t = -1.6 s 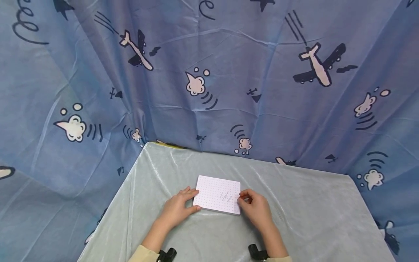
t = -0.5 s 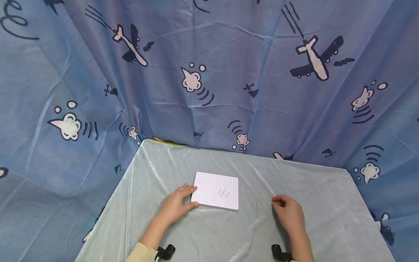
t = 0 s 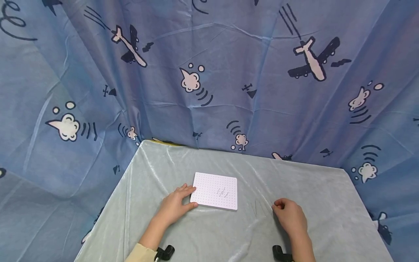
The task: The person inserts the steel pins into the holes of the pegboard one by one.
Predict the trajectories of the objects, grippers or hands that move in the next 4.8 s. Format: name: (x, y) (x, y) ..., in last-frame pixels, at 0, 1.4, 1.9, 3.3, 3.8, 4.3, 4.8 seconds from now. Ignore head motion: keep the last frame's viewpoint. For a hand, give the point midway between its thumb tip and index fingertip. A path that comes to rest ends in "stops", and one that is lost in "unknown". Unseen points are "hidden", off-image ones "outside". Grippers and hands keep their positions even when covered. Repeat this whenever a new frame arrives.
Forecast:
thin steel pin: hidden (273, 202) (265, 198) (228, 193) stops
right hand: (281, 205) (282, 199) (275, 192) (239, 191) stops

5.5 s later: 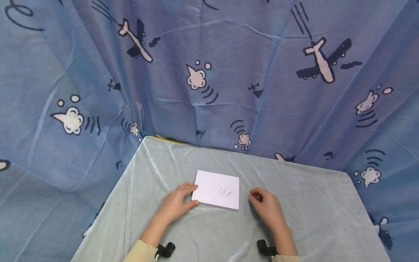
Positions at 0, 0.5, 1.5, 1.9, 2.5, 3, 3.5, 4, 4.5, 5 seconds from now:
thin steel pin: hidden hidden hidden hidden (273, 209) (272, 206) (263, 197) (246, 194) (235, 193) (232, 194)
right hand: (257, 194) (271, 201) (281, 206) (282, 209) (282, 211) (282, 206) (271, 198) (254, 193) (244, 193) (242, 194)

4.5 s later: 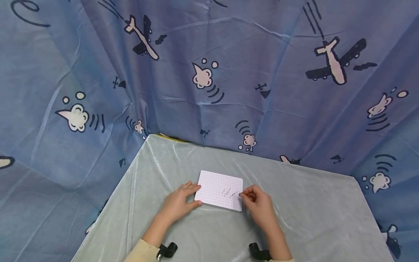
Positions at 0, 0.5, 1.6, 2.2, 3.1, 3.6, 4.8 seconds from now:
right hand: (249, 195) (246, 196) (248, 195) (268, 199) (279, 210) (278, 210) (278, 203)

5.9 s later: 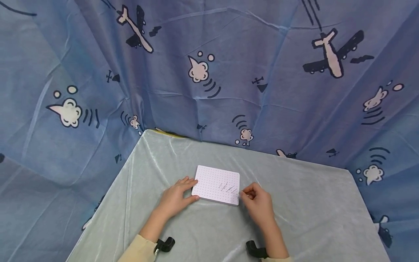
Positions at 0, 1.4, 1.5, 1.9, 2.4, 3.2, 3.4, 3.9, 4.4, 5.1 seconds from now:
thin steel pin: (240, 192) (230, 192) stops
thin steel pin: hidden hidden hidden hidden hidden hidden hidden (261, 205) (260, 204) (253, 196)
right hand: (249, 193) (240, 194) (240, 194) (242, 195) (251, 193) (268, 202) (269, 203) (270, 204) (271, 205) (263, 195)

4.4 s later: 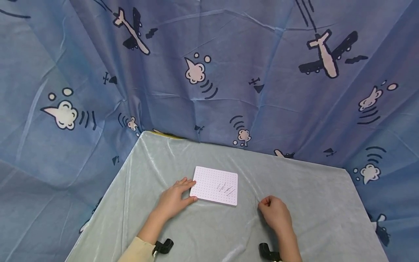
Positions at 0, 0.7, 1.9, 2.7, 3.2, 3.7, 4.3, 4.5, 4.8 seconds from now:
thin steel pin: (258, 205) (251, 197) (235, 194) stops
right hand: (269, 205) (261, 195) (245, 193) (243, 194) (248, 191) (260, 196) (262, 202) stops

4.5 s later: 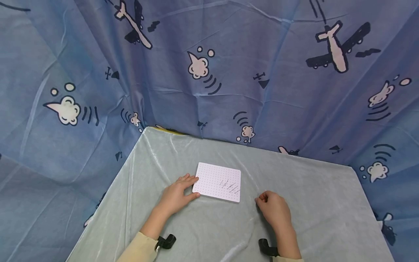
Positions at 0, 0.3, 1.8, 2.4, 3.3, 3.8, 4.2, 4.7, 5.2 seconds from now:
thin steel pin: (256, 201) (255, 201) (243, 195) (236, 193) stops
right hand: (265, 201) (266, 201) (252, 193) (246, 193) (243, 194) (243, 194) (248, 193) (256, 196) (260, 201)

